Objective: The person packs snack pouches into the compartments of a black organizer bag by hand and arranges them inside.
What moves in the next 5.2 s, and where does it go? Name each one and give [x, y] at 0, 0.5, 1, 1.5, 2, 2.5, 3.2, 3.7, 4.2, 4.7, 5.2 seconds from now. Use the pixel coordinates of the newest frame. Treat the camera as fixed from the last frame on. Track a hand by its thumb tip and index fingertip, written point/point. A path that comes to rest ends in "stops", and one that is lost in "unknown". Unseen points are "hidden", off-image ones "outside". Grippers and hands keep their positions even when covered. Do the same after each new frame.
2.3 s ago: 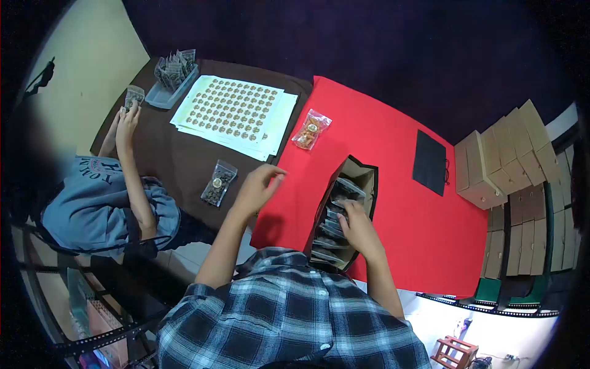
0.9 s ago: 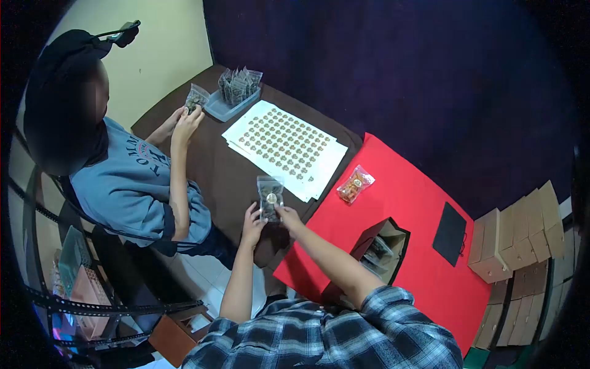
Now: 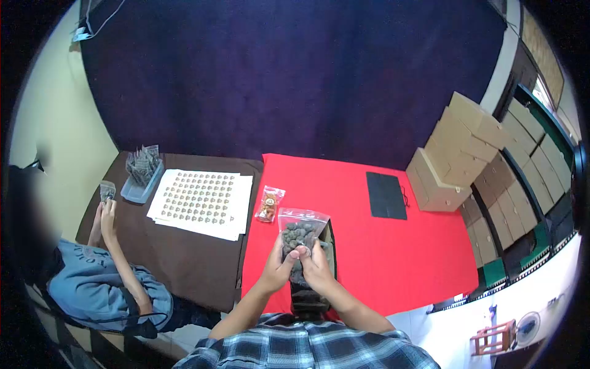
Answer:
clear zip pouch of dark snacks with a round gold sticker: [301, 237] [313, 252] [311, 255] [307, 254] [299, 252] [301, 260] [305, 259] stops
left hand: [296, 248]/[293, 229] [307, 256]/[303, 236] [309, 261]/[303, 239] [301, 258]/[297, 240] [294, 256]/[292, 238] [285, 275]/[292, 242] [288, 255]/[299, 240] [287, 247]/[300, 239] [306, 264]/[297, 240] [312, 266]/[305, 242] [307, 263]/[305, 260]
right hand: [297, 246]/[300, 235] [319, 252]/[314, 239] [327, 252]/[313, 244] [315, 253]/[308, 243] [307, 253]/[303, 242] [296, 267]/[307, 242] [295, 274]/[308, 247] [305, 274]/[305, 249] [311, 267]/[307, 253] [318, 264]/[325, 239] [318, 263]/[318, 263]

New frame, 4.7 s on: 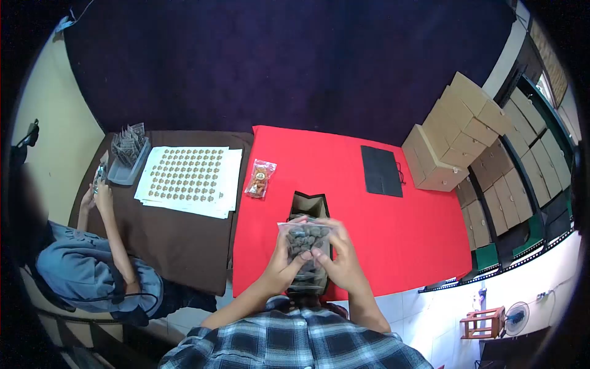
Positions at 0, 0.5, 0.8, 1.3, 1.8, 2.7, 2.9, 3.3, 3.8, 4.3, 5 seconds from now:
clear zip pouch of dark snacks with a round gold sticker: [307, 243] [304, 247] [304, 266] [308, 237] [305, 250] [338, 230] [324, 213] [310, 247] [322, 248] [317, 245] [296, 231]
left hand: [308, 250]/[300, 223] [303, 248]/[301, 244] [299, 262]/[306, 264] [259, 226]/[252, 198] [310, 259]/[309, 236] [303, 242]/[312, 218] [315, 250]/[309, 205] [304, 244]/[309, 236] [320, 252]/[314, 223] [308, 246]/[308, 227] [288, 228]/[291, 217]
right hand: [316, 249]/[322, 221] [315, 247]/[316, 247] [331, 269]/[320, 267] [345, 225]/[332, 231] [308, 255]/[312, 245] [371, 228]/[367, 225] [338, 234]/[341, 224] [318, 237]/[322, 230] [344, 224]/[343, 216] [327, 242]/[320, 224] [327, 246]/[337, 214]

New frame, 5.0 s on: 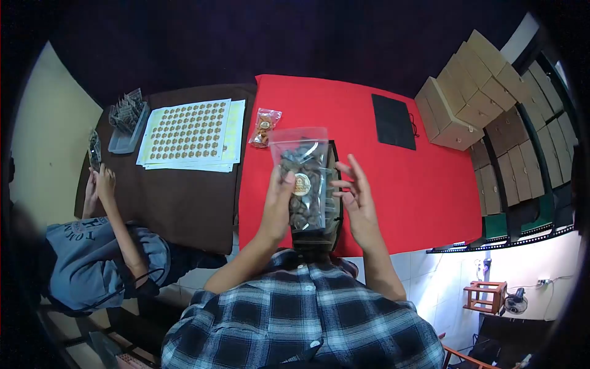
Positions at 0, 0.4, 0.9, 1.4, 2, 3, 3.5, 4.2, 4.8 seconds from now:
clear zip pouch of dark snacks with a round gold sticker: [302, 179] [311, 178] [269, 157] [270, 158] [276, 158] [293, 172] [315, 194] [332, 206] [356, 193]
left hand: [293, 175]/[296, 163] [313, 180]/[308, 167] [268, 160]/[260, 144] [270, 158]/[265, 146] [275, 158]/[270, 143] [288, 173]/[287, 162] [303, 191]/[304, 172] [337, 219]/[324, 182] [315, 211]/[326, 182]
right hand: [337, 197]/[349, 160] [311, 223]/[348, 176] [336, 208]/[339, 180] [316, 233]/[314, 212] [313, 215]/[318, 216] [308, 194]/[310, 174] [324, 194]/[306, 188] [350, 192]/[347, 192] [363, 197]/[361, 179]

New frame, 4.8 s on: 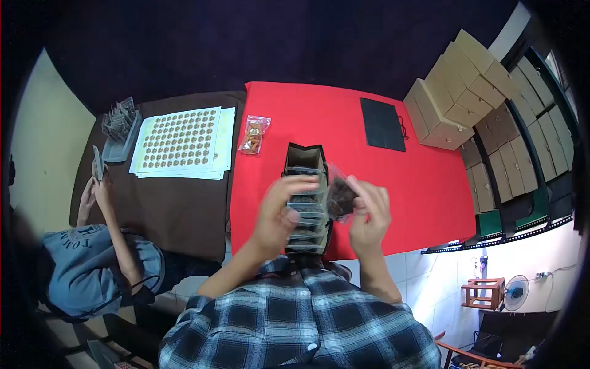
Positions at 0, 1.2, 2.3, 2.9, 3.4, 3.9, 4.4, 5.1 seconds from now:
clear zip pouch of dark snacks with a round gold sticker: [341, 196] [304, 188] [302, 191] [300, 212] [320, 197] [318, 227] [329, 204] [254, 171]
left hand: [299, 214]/[311, 186] [308, 210]/[301, 176] [272, 194]/[273, 166] [299, 209]/[303, 199] [324, 217]/[320, 186] [314, 207]/[322, 191] [329, 212]/[325, 188] [235, 175]/[251, 165]
right hand: [348, 199]/[345, 182] [320, 199]/[322, 186] [323, 195]/[327, 193] [305, 204]/[312, 200] [354, 185]/[345, 187] [337, 198]/[340, 205] [345, 191]/[350, 174] [305, 235]/[303, 223]

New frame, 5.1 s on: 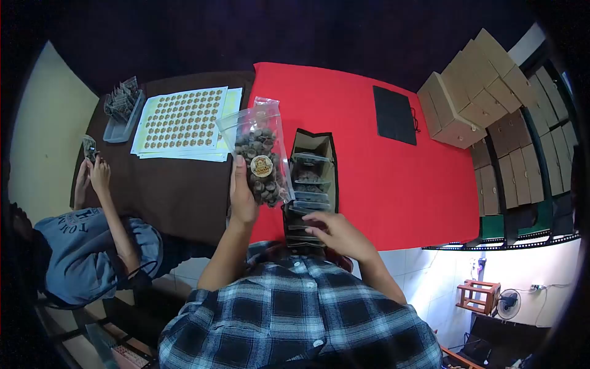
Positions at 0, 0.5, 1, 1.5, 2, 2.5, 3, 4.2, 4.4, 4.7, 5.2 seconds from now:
clear zip pouch of dark snacks with a round gold sticker: [259, 158] [254, 157] [255, 159] [265, 166] [249, 170] [252, 169] [251, 170] [259, 176] [260, 176] [257, 178] [304, 183]
left hand: [238, 161]/[256, 150] [233, 157]/[251, 146] [233, 159]/[250, 149] [244, 163]/[260, 158] [228, 169]/[245, 162] [232, 166]/[249, 161] [233, 167]/[250, 163] [240, 172]/[255, 166] [241, 173]/[257, 168] [241, 174]/[254, 166] [300, 188]/[298, 168]
right hand: [310, 228]/[308, 215] [313, 238]/[304, 220] [314, 228]/[314, 225] [303, 223]/[309, 188] [305, 222]/[309, 180] [310, 232]/[302, 211] [308, 238]/[312, 239] [312, 203]/[309, 184] [315, 187]/[311, 165] [305, 192]/[308, 192] [345, 150]/[321, 140]

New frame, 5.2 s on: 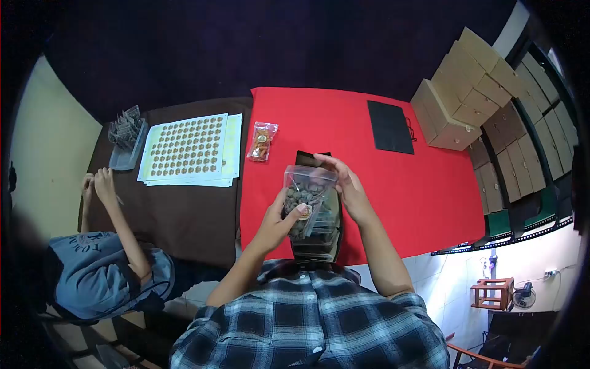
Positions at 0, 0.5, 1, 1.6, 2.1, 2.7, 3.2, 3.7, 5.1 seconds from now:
clear zip pouch of dark snacks with a round gold sticker: [305, 201] [318, 201] [345, 205] [335, 155] [307, 173] [303, 169] [306, 175] stops
left hand: [302, 206]/[299, 187] [324, 185]/[324, 169] [313, 184]/[330, 174] [315, 200]/[315, 186] [313, 214]/[317, 200] [315, 216]/[317, 198] [327, 225]/[320, 207] [331, 248]/[331, 228] [332, 246]/[331, 230]
right hand: [339, 167]/[317, 159] [338, 179]/[333, 177] [375, 175]/[368, 174] [359, 159]/[356, 145] [321, 170]/[315, 163] [311, 173]/[306, 167] [311, 170]/[311, 170] [314, 178]/[315, 179] [321, 186]/[314, 173]

